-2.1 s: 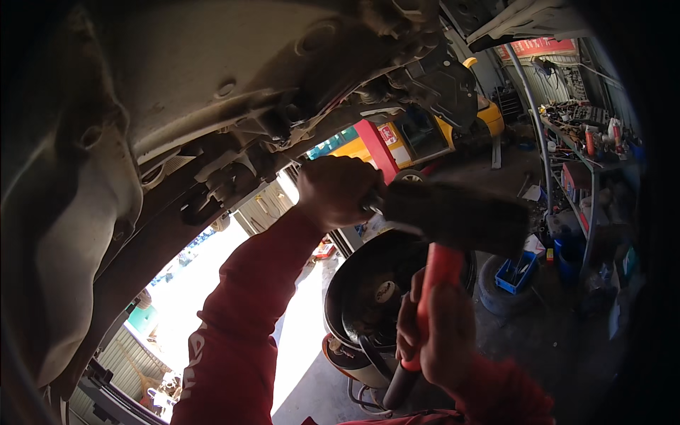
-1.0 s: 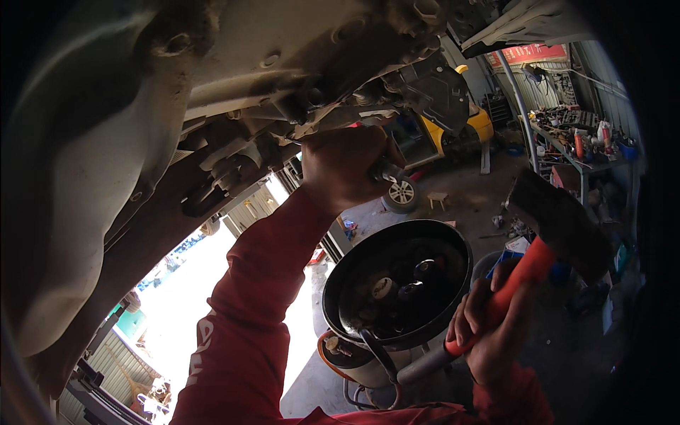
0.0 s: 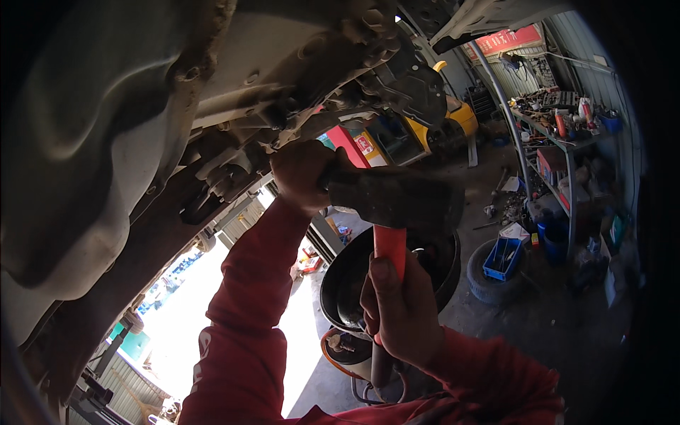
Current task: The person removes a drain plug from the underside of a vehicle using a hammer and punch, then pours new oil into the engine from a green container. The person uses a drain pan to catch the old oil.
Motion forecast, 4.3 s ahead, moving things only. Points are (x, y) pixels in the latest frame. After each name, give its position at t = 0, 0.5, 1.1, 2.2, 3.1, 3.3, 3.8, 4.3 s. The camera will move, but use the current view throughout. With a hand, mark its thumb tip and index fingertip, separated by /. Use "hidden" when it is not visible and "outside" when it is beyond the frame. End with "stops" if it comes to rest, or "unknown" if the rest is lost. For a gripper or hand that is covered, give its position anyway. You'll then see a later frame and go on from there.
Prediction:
sledge hammer with red and black handle: (390, 244) (403, 284) (426, 297) (351, 317) (350, 332) (311, 352) (313, 309) (358, 303)
metal punch with dark handle: (327, 178) (325, 195) (280, 221) (278, 237) (282, 245) (269, 246) (276, 247) (289, 243)
left hand: (345, 156)/(332, 163) (343, 165)/(330, 176) (292, 186)/(281, 187) (296, 215)/(282, 208) (304, 219)/(286, 219) (287, 224)/(275, 220) (293, 225)/(286, 214) (313, 228)/(294, 219)
right hand: (373, 262)/(365, 262) (361, 309)/(365, 292) (417, 318)/(429, 281) (377, 310)/(386, 288) (377, 314)/(383, 302) (342, 324)/(348, 310) (346, 304)/(356, 295) (385, 306)/(395, 289)

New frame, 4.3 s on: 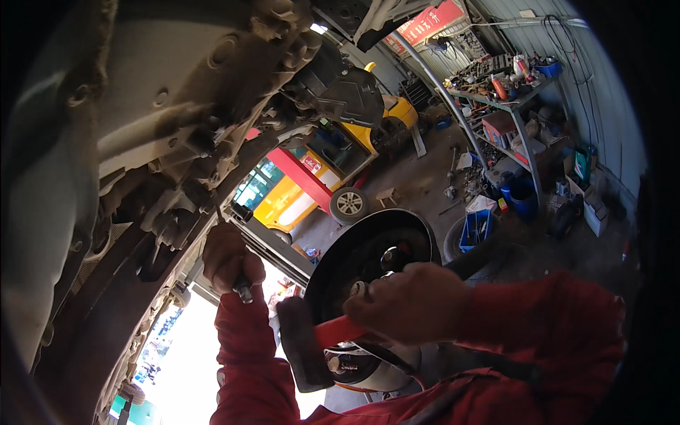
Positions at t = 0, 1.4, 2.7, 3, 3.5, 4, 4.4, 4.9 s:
sledge hammer with red and black handle: (335, 330) hidden outside outside outside outside outside (232, 378)
metal punch with dark handle: (241, 287) outside (286, 336) (270, 313) (245, 290) (236, 291) (234, 291) (226, 291)
left hand: (261, 265)/(239, 260) outside (293, 333)/(279, 332) (269, 306)/(256, 310) (245, 286)/(234, 294) (239, 290)/(224, 296) (239, 290)/(223, 298) (229, 291)/(215, 298)

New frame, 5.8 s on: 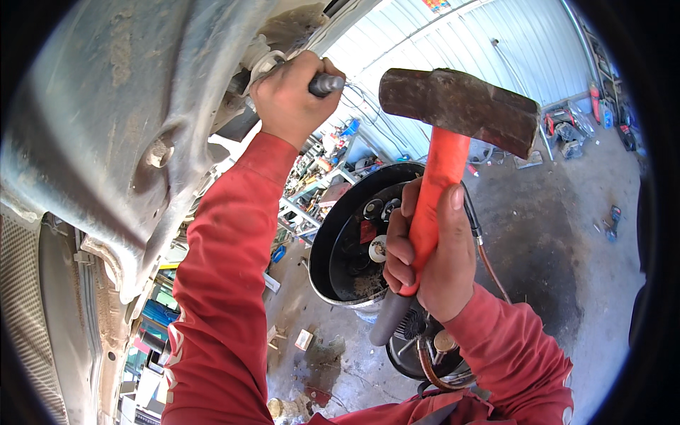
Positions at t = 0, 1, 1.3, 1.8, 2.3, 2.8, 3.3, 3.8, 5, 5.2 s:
sledge hammer with red and black handle: (444, 165) (439, 176) (399, 160) (414, 198) (358, 210) (336, 224) (408, 336) (573, 377) outside (443, 421)
metal punch with dark handle: (322, 84) (332, 86) (325, 89) (312, 100) (302, 123) (294, 129) (282, 251) (316, 385) (324, 388) (336, 370)
left hand: (333, 68)/(320, 77) (341, 70)/(327, 77) (340, 79)/(330, 80) (328, 76)/(312, 87) (321, 92)/(304, 108) (307, 101)/(292, 118) (296, 225)/(285, 233) (323, 383)/(318, 384) (329, 389)/(326, 389) (338, 371)/(335, 372)
right hand: (473, 177)/(409, 213) (463, 192)/(403, 225) (426, 181)/(378, 224) (415, 213)/(363, 230) (362, 240)/(333, 252) (331, 245)/(315, 262) (420, 364)/(379, 349) (566, 383)/(562, 392) outside outside

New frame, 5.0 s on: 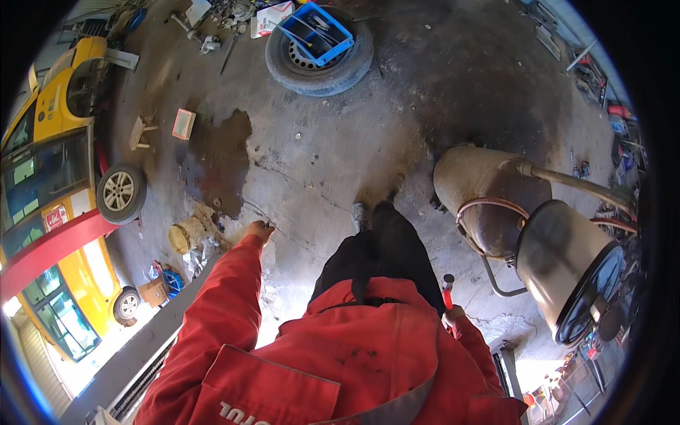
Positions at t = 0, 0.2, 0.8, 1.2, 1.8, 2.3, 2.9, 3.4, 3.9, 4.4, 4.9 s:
sledge hammer with red and black handle: (447, 299) (446, 279) (430, 286) (406, 272) (364, 243) (350, 228) (419, 218) (434, 364) hidden hidden hidden
metal punch with dark handle: (267, 224) (282, 192) (293, 95) (303, 62) (343, 65) hidden hidden hidden hidden hidden hidden
left hand: (277, 227)/(269, 224) (288, 196)/(279, 194) (326, 94)/(326, 89) (323, 61)/(327, 61) (341, 69)/(346, 61) unknown
right hand: (441, 311)/(444, 316) (434, 291)/(435, 298) (412, 294)/(410, 302) (384, 269)/(389, 278) (348, 245)/(346, 256) (336, 215)/(332, 219) (424, 208)/(416, 200) (436, 373)/(449, 369) unknown

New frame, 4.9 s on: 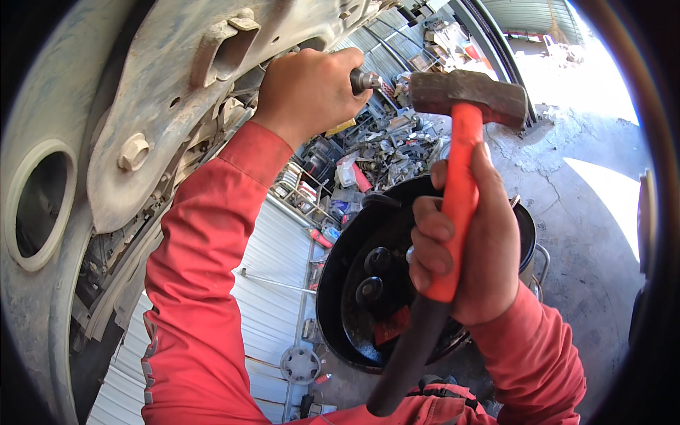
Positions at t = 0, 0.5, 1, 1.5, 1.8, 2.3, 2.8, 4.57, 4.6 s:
sledge hammer with red and black handle: (463, 154) (454, 146) (486, 151) (451, 169) (497, 179) (484, 202) (402, 187) (273, 294) (272, 301)
metal punch with dark handle: (362, 81) (364, 88) (360, 84) (354, 87) (340, 87) (325, 90) (313, 88) (275, 119) (278, 122)
left hand: (362, 86)/(350, 74) (363, 90)/(351, 79) (359, 90)/(348, 79) (360, 92)/(343, 79) (349, 88)/(335, 79) (347, 87)/(327, 83) (337, 83)/(319, 81) (304, 110)/(275, 114) (302, 111)/(273, 116)
right hand: (489, 147)/(441, 181) (471, 135)/(432, 165) (501, 142)/(456, 164) (462, 160)/(411, 205) (512, 175)/(437, 217) (485, 204)/(401, 262) (422, 203)/(351, 264) (272, 312)/(271, 288) (271, 319)/(269, 292)

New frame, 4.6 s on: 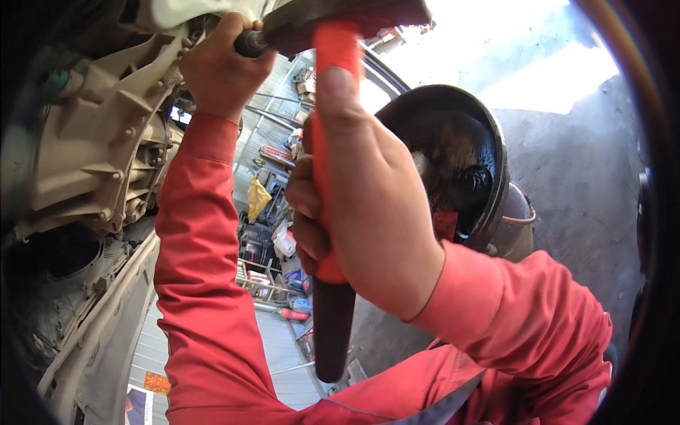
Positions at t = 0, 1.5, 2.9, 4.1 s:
sledge hammer with red and black handle: (336, 58) (276, 235) (213, 236) (227, 258)
metal punch with dark handle: (251, 44) (230, 82) (196, 125) (184, 156)
left hand: (270, 30)/(251, 33) (244, 62)/(219, 75) (193, 120)/(186, 128) (177, 159)/(170, 163)
right hand: (349, 69)/(305, 154) (250, 263)/(266, 242) (213, 249)/(236, 232) (223, 255)/(246, 232)

